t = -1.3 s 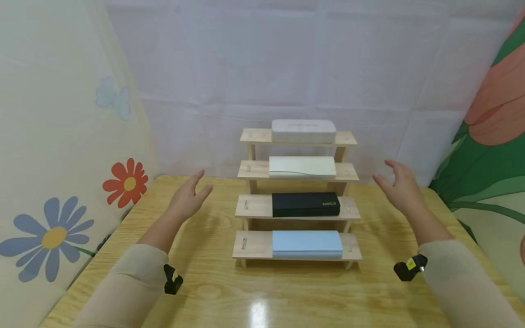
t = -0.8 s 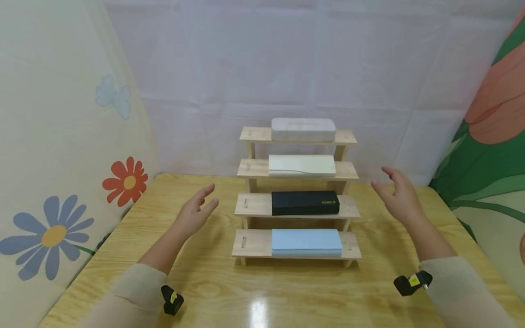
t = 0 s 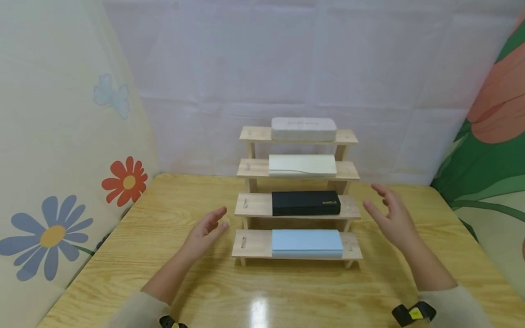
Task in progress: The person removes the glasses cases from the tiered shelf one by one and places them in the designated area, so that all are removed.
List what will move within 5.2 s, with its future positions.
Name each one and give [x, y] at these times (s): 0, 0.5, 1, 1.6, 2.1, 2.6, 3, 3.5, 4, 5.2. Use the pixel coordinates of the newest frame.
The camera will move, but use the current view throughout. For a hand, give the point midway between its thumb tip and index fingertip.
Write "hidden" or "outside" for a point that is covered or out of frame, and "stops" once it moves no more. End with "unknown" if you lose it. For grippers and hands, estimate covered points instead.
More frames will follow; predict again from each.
light blue glasses case: [307, 241] [307, 241] [307, 241] [307, 241] [307, 241] [307, 241] [307, 241] [307, 242] [307, 242] [329, 233]
left hand: [211, 214] [217, 227] [222, 236] [225, 243] stops
right hand: [350, 191] [347, 203] [340, 214] [328, 228] [318, 237] [310, 240] [302, 242] [297, 243] [296, 244] [321, 235]

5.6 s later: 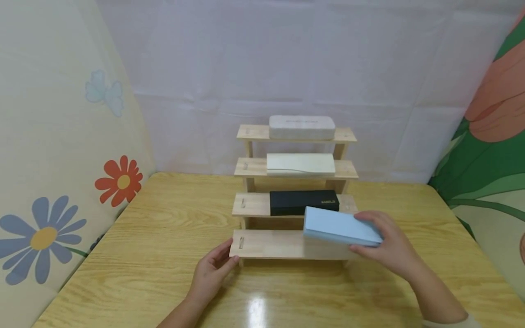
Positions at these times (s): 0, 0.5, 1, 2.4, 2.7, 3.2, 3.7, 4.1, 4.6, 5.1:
light blue glasses case: [343, 228] [365, 216] [388, 209] [401, 221] [402, 223] stops
right hand: [333, 229] [355, 219] [378, 212] [391, 224] [391, 227] [391, 228] [390, 229] [389, 229] [389, 227] [390, 221]

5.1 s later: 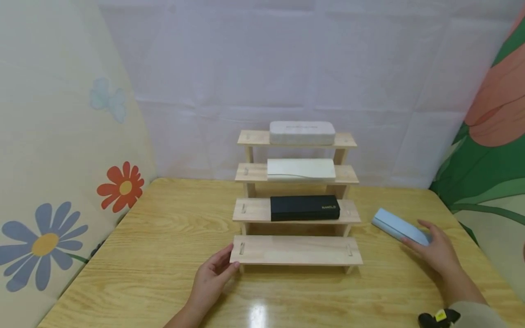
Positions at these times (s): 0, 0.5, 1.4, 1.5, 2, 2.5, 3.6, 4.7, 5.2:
right hand: [391, 226] [390, 220] [374, 210] [372, 210] [359, 207] [344, 205] [314, 204] [297, 205] [292, 206]

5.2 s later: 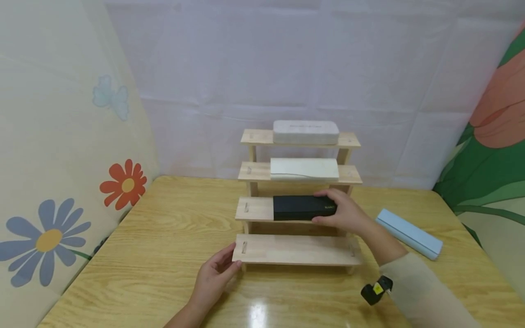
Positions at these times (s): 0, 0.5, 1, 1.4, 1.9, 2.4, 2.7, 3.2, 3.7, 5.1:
black glasses case: [308, 208] [307, 208] [310, 207] [315, 206] [323, 206] [334, 205] [341, 204] [354, 204] [370, 207] [405, 218]
right hand: [295, 206] [295, 207] [298, 206] [303, 206] [311, 205] [323, 204] [329, 204] [342, 204] [358, 208] [391, 221]

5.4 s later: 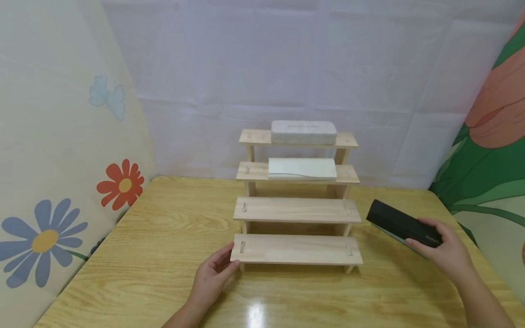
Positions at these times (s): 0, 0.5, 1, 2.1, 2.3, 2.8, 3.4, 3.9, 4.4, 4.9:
light blue glasses case: [403, 236] [403, 236] [403, 236] [403, 236] [403, 236] [403, 236] [403, 236] [403, 236] [406, 228] [404, 221]
black glasses case: [404, 224] [405, 233] [403, 239] [398, 243] [398, 244] [398, 245] [399, 246] [400, 248] [401, 245] [401, 238]
right hand: [391, 228] [392, 236] [391, 241] [386, 247] [385, 248] [384, 249] [386, 250] [401, 257] [402, 252] [404, 241]

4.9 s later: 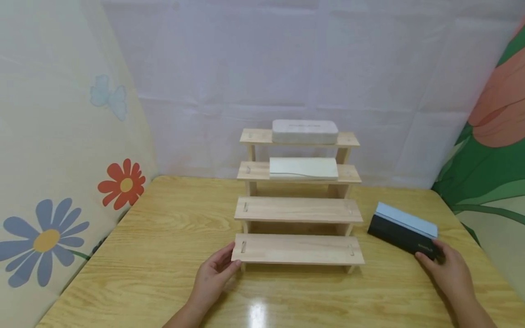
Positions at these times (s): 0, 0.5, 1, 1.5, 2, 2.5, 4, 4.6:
light blue glasses case: [406, 221] [404, 213] [402, 208] stops
black glasses case: [403, 238] [404, 228] [405, 223] stops
right hand: [406, 242] [407, 231] [411, 226] [411, 223] [410, 216] [395, 201] [330, 171] [312, 166]

